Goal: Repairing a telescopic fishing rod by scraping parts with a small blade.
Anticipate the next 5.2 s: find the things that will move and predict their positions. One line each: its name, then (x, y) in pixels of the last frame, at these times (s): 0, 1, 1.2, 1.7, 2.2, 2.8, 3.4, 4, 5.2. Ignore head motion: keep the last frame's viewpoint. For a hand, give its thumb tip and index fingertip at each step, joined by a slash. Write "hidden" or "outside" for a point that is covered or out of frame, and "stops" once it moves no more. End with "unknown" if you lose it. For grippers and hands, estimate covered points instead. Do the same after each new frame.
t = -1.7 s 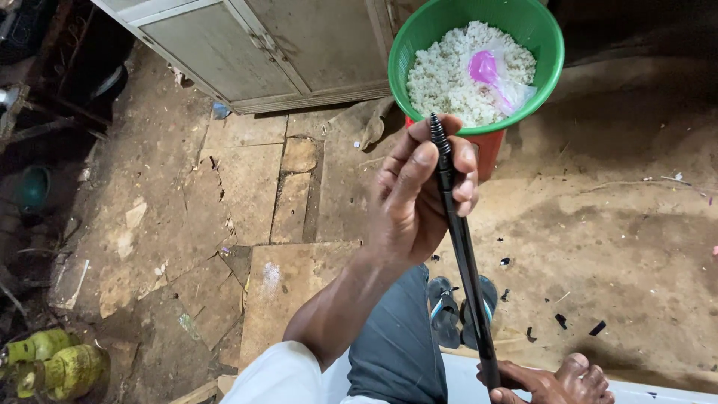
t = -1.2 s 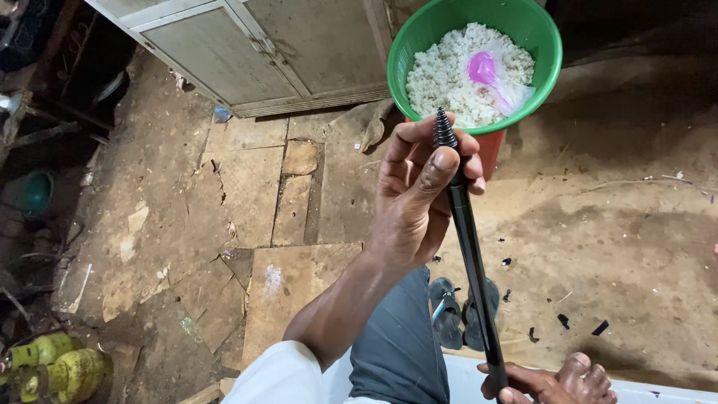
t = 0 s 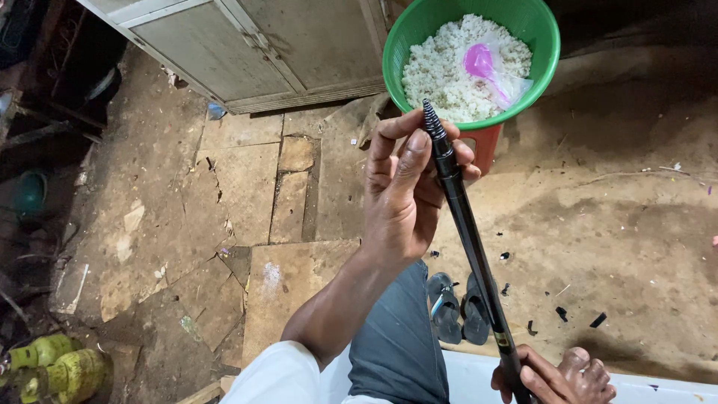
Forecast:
black telescopic fishing rod: (478, 258) (484, 258) (488, 261) (522, 286) (580, 229) (545, 403) outside outside outside
left hand: (416, 143)/(422, 125) (369, 128)/(399, 133) (383, 133)/(405, 137) (452, 173)/(480, 160) (629, 78)/(670, 116) (599, 340)/(633, 337) (604, 357)/(634, 356) (591, 355)/(618, 403) (605, 378)/(615, 403)
right hand: (519, 366)/(509, 373) (547, 366)/(554, 353) (553, 367)/(564, 353) (554, 388)/(567, 372) (549, 354)/(548, 340) (659, 395)/(683, 346) outside/(689, 375) (681, 378)/(639, 363) (680, 390)/(644, 370)

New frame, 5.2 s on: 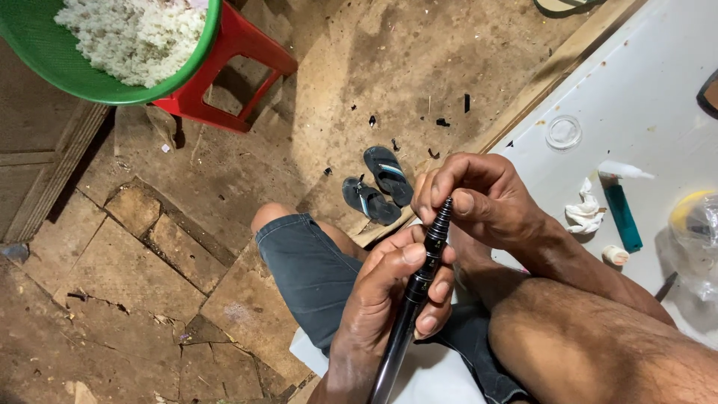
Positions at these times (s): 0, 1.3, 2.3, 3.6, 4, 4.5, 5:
left hand: (417, 246)/(444, 251) (437, 265)/(429, 226) (442, 261)/(430, 225) (433, 251)/(422, 237) (431, 255)/(421, 238) (436, 256)/(431, 204) (441, 257)/(436, 208)
right hand: (464, 201)/(441, 202) (467, 199)/(443, 196) (458, 194)/(451, 202) (447, 218)/(435, 216) (455, 211)/(438, 209) (462, 192)/(450, 196) (465, 190)/(452, 193)

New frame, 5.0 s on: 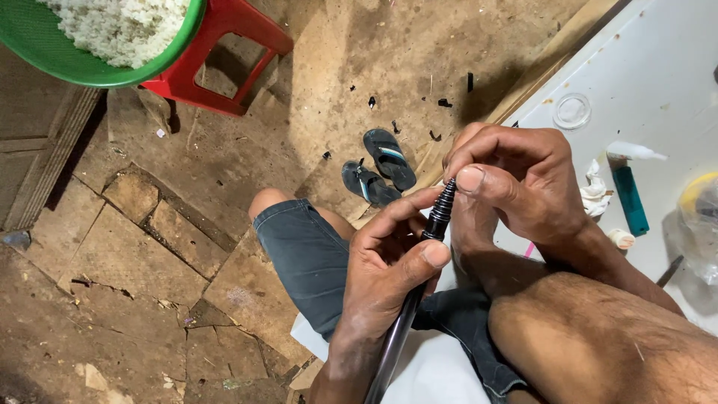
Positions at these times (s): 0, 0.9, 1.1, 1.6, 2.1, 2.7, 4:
black telescopic fishing rod: (405, 309) (381, 306) (376, 301) (384, 301) (383, 296) (381, 284) (386, 273)
left hand: (444, 248)/(439, 195) (377, 223)/(428, 212) (381, 226)/(426, 226) (386, 217)/(428, 232) (387, 215)/(428, 223) (386, 227)/(420, 211) (383, 208)/(420, 214)
right hand: (470, 177)/(455, 179) (533, 346)/(562, 329) (492, 220)/(496, 229) (425, 194)/(414, 197) (423, 194)/(406, 199) (418, 196)/(403, 195) (423, 186)/(401, 182)

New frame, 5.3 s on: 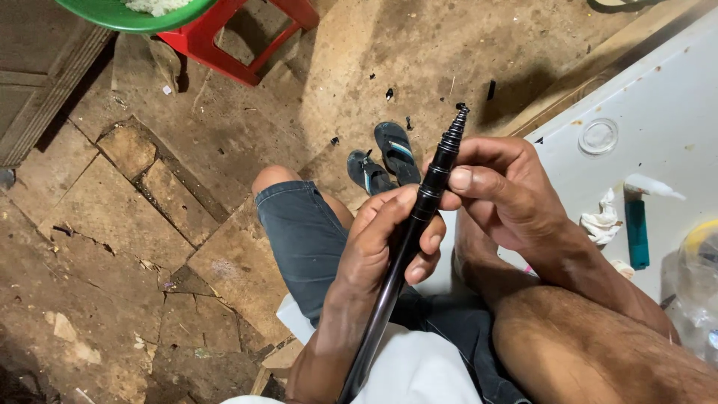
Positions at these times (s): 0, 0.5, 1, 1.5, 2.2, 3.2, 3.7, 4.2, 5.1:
black telescopic fishing rod: (402, 258) (403, 260) (345, 253) (378, 260) (377, 273) (345, 267) stops
small steel utility blade: hidden hidden hidden (512, 229) (586, 180) (410, 239) (408, 238) (412, 239) (414, 240)
left hand: (405, 187)/(447, 203) (406, 186)/(444, 199) (331, 153)/(372, 160) (375, 156)/(407, 179) (395, 184)/(422, 197) (356, 195)/(376, 194) stops
right hand: (459, 176)/(436, 167) (459, 175)/(442, 169) (475, 205)/(475, 199) (509, 234)/(524, 227) (573, 196)/(576, 189) (396, 210)/(392, 219) (389, 207)/(389, 223) (395, 211)/(396, 225) (394, 209)/(395, 224)

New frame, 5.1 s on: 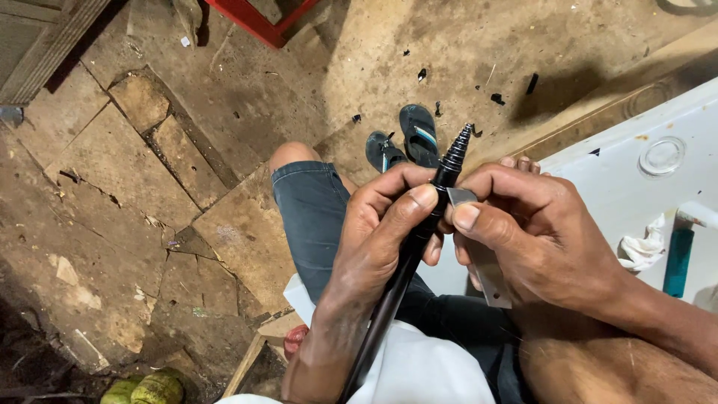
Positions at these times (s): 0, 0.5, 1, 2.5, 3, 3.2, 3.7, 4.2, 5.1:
black telescopic fishing rod: (403, 270) (403, 270) (405, 270) (387, 270) stops
small steel utility blade: (480, 248) (479, 247) (481, 245) (494, 165) (456, 222) (463, 243) (459, 244) (456, 248) (452, 251)
left hand: (425, 189)/(445, 186) (429, 191)/(444, 187) (432, 191)/(447, 188) (399, 185)/(427, 184) (400, 192)/(418, 180) (401, 187)/(419, 180) (405, 187)/(418, 176) (406, 187)/(420, 177) (413, 187)/(420, 177)
right hand: (462, 210)/(456, 225) (460, 211)/(455, 222) (462, 211)/(460, 226) (487, 185)/(480, 173) (453, 217)/(454, 209) (451, 219)/(451, 210) (444, 215)/(444, 209) (444, 217)/(444, 205) (445, 216)/(450, 206)

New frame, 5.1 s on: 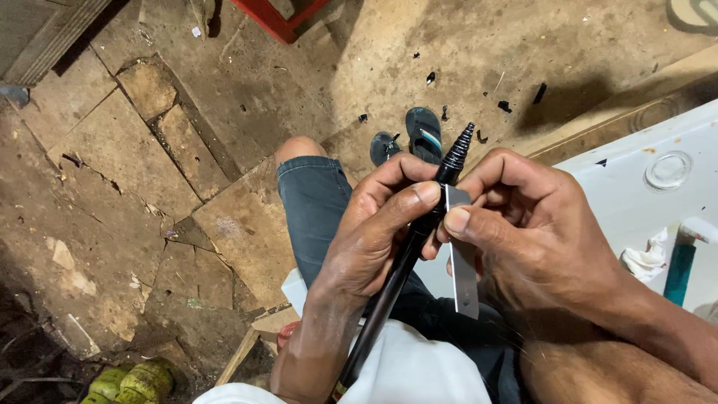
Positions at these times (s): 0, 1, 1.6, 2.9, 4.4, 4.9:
black telescopic fishing rod: (401, 269) (390, 268) (373, 316) (382, 400) (442, 54) (442, 122)
small steel utility blade: (462, 252) (460, 212) (508, 181) (444, 175) (490, 78) (464, 110)
left hand: (427, 188)/(434, 179) (420, 185)/(441, 159) (384, 204)/(429, 199) (439, 315)/(448, 272) (384, 174)/(371, 160) (350, 112)/(365, 120)
right hand: (457, 217)/(462, 208) (479, 185)/(487, 173) (561, 159)/(559, 153) (508, 243)/(459, 212) (491, 130)/(466, 136) (477, 159)/(461, 163)

